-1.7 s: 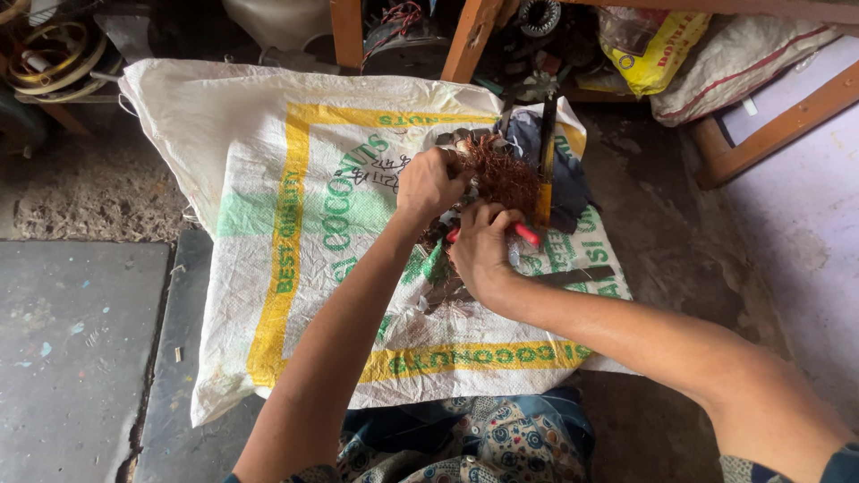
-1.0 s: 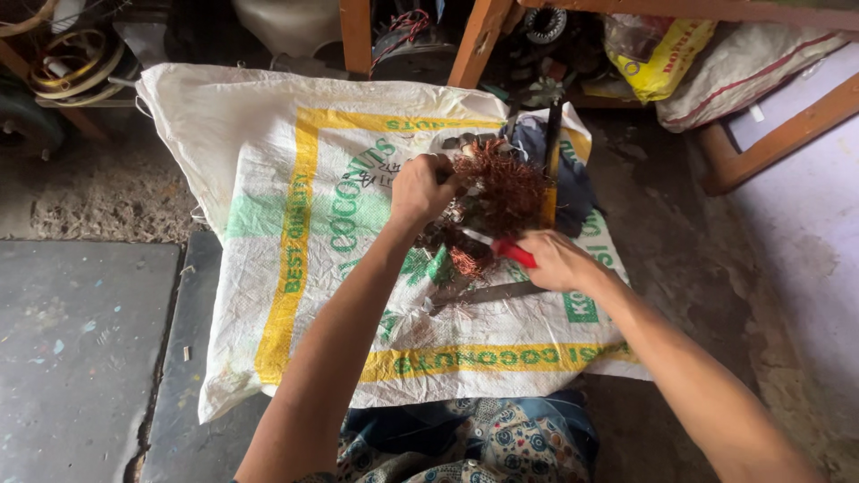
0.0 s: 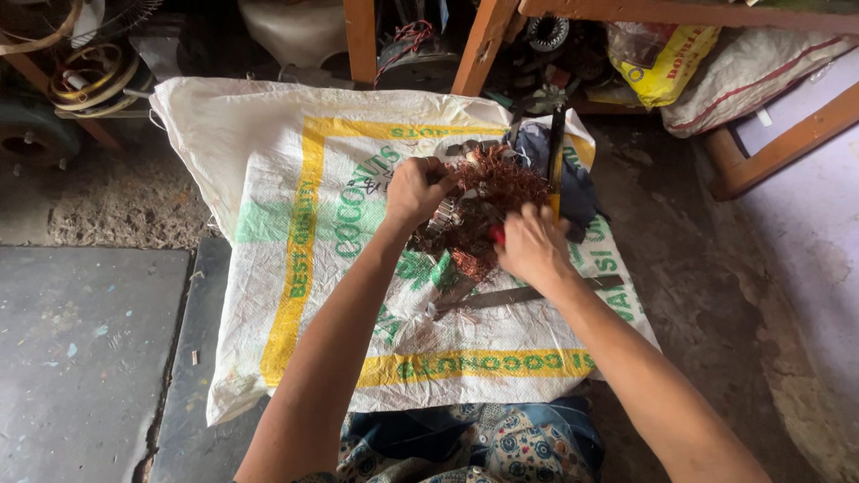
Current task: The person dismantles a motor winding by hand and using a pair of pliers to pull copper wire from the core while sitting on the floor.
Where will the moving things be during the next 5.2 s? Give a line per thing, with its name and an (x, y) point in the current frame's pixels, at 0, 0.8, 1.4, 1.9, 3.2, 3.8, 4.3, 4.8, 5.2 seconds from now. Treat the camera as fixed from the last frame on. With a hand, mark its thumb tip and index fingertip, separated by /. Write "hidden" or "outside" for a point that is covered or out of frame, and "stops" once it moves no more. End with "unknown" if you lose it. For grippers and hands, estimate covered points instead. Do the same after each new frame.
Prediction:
red-handled pliers: (507, 235) (504, 253) stops
right hand: (506, 243)/(514, 223) (458, 243)/(462, 239) (454, 234)/(455, 230) (450, 234)/(454, 228) (537, 196)/(537, 195) (463, 229)/(463, 230) (457, 221)/(459, 236) (464, 250)/(474, 262) (524, 185)/(531, 195)

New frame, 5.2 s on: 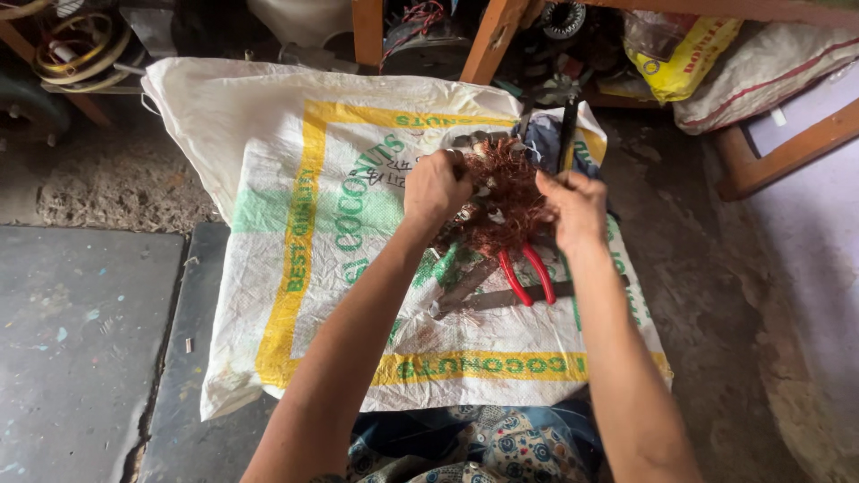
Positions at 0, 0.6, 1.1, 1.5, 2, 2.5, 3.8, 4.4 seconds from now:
right hand: (530, 180)/(537, 190) (458, 231)/(459, 219) (451, 211)/(462, 226) (446, 231)/(453, 219) (443, 215)/(451, 218) (460, 221)/(459, 215) (453, 220)/(459, 215) (473, 209)/(481, 207)

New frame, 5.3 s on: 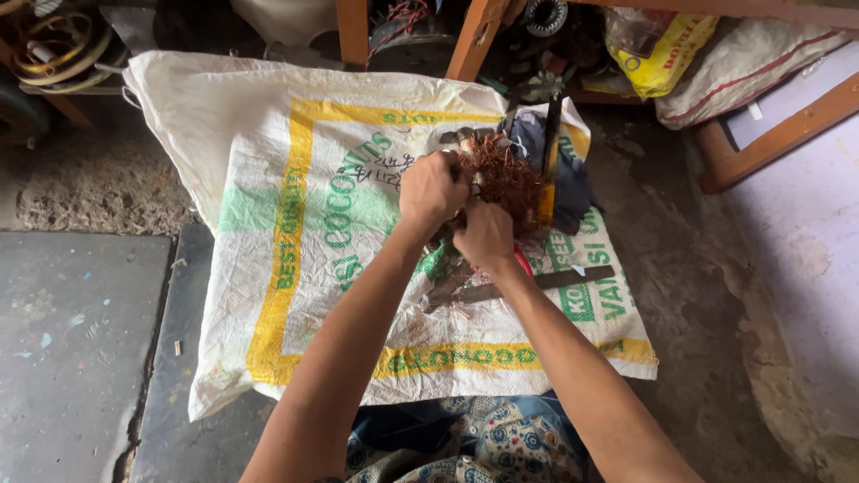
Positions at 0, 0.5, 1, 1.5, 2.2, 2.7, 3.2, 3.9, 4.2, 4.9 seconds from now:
motor core with copper windings: (447, 204) (431, 206) (435, 212) (418, 207) (423, 213) (436, 193) (423, 199) (425, 198) (427, 200) (413, 187)
strand bundle of copper wire: hidden (452, 200) (562, 163) (497, 174) hidden hidden hidden hidden hidden hidden
left hand: (459, 177)/(454, 177) (441, 172)/(435, 173) (450, 176)/(449, 175) (427, 167)/(422, 177) (429, 145)/(424, 187) (439, 128)/(433, 169) (409, 134)/(439, 172) (462, 179)/(437, 171) (429, 216)/(444, 140) (414, 177)/(404, 125)
right hand: (457, 219)/(458, 225) (452, 216)/(449, 215) (563, 164)/(578, 162) (495, 171)/(505, 160) (453, 231)/(459, 234) (476, 161)/(489, 154) (416, 215)/(437, 176) (469, 214)/(474, 219) (483, 180)/(481, 172) (429, 304)/(425, 259)

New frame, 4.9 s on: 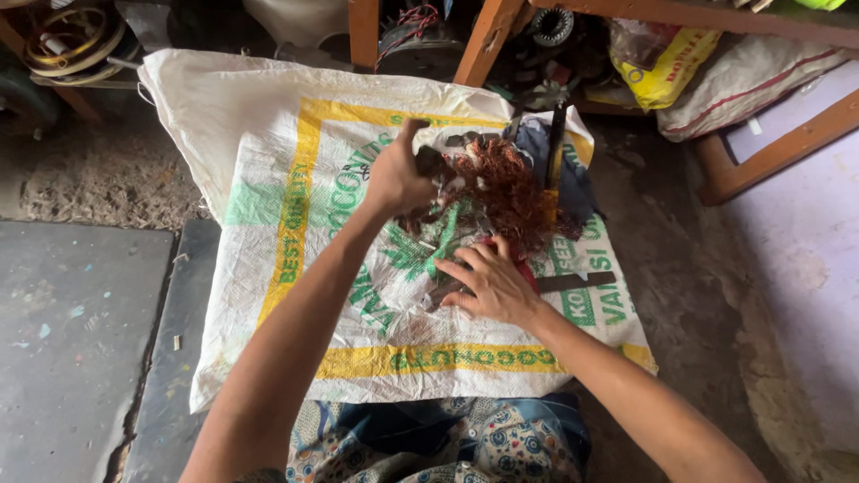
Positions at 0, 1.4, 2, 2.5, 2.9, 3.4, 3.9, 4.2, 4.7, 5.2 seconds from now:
red-handled pliers: (507, 264) (500, 261) (533, 224) (540, 213) (514, 231) (512, 245) (493, 255) (482, 250) (475, 245) (471, 247)
motor core with copper windings: (424, 192) (428, 215) (426, 218) (425, 222) (430, 216) stops
left hand: (426, 182)/(417, 132) (455, 210)/(442, 197) (456, 208)/(434, 197) (452, 208)/(434, 195) (460, 206)/(444, 197) (456, 201)/(436, 194) stops
right hand: (437, 307)/(434, 263) (481, 286)/(501, 260) (519, 227)/(519, 221) (565, 234)/(560, 218) (524, 256)/(505, 244) (522, 281)/(520, 262) (507, 286)/(499, 278) (491, 282)/(497, 271) (489, 284)/(491, 268) (492, 288)/(489, 267)

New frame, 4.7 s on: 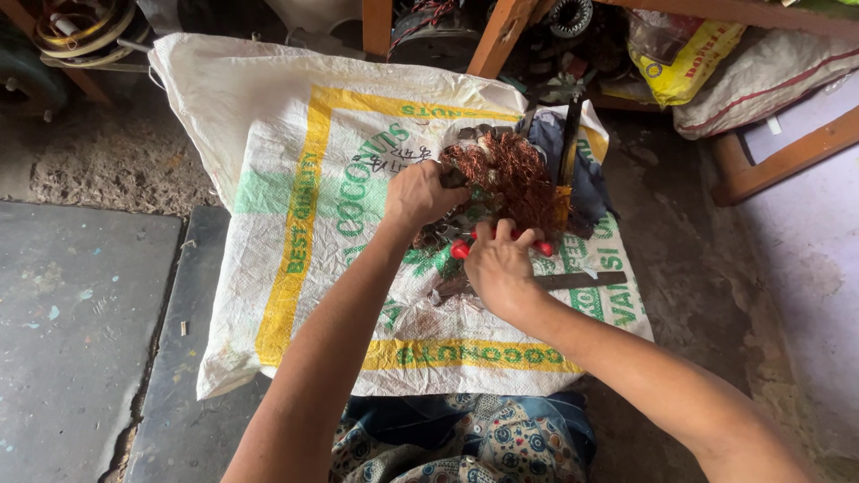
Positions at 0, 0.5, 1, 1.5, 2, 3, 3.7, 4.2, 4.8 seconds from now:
red-handled pliers: (489, 243) (484, 247) (486, 240) (489, 235) (483, 232) (484, 233) (489, 242) (492, 248) (508, 246)
left hand: (467, 195)/(443, 187) (469, 194)/(440, 185) (467, 194)/(441, 192) (468, 193)/(441, 188) (463, 190)/(440, 192) (462, 193)/(440, 193) (470, 197)/(440, 188) (477, 196)/(444, 187) (442, 176)/(464, 158)
right hand: (496, 278)/(499, 262) (499, 283)/(497, 261) (497, 256)/(498, 247) (507, 272)/(506, 257) (492, 262)/(492, 230) (484, 246)/(495, 237) (518, 261)/(507, 255) (518, 268)/(508, 259) (529, 269)/(525, 263)

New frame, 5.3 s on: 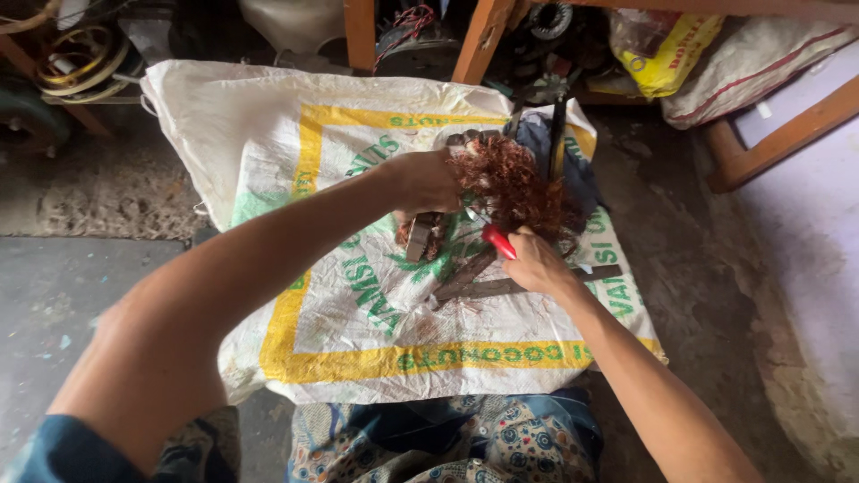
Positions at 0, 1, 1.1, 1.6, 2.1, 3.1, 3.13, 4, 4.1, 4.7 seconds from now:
red-handled pliers: (499, 239) (496, 258) (489, 256) (482, 240) (485, 239) stops
motor core with copper windings: (424, 220) (432, 204) (429, 199) (446, 200) (432, 206) (431, 206) (431, 205) (448, 205) stops
left hand: (407, 215)/(444, 210) (443, 189)/(442, 179) (444, 178)/(447, 173) (486, 179)/(433, 138) (454, 186)/(434, 195) (455, 185)/(432, 195) (455, 185)/(431, 195) (479, 190)/(454, 191) stops
right hand: (511, 266)/(510, 258) (499, 286)/(494, 274) (505, 285)/(502, 278) (510, 270)/(501, 261) (489, 270)/(492, 273) (493, 263)/(494, 266) (492, 263)/(494, 265) (495, 244)/(492, 253) (492, 241)/(492, 253) (502, 247)/(496, 254)

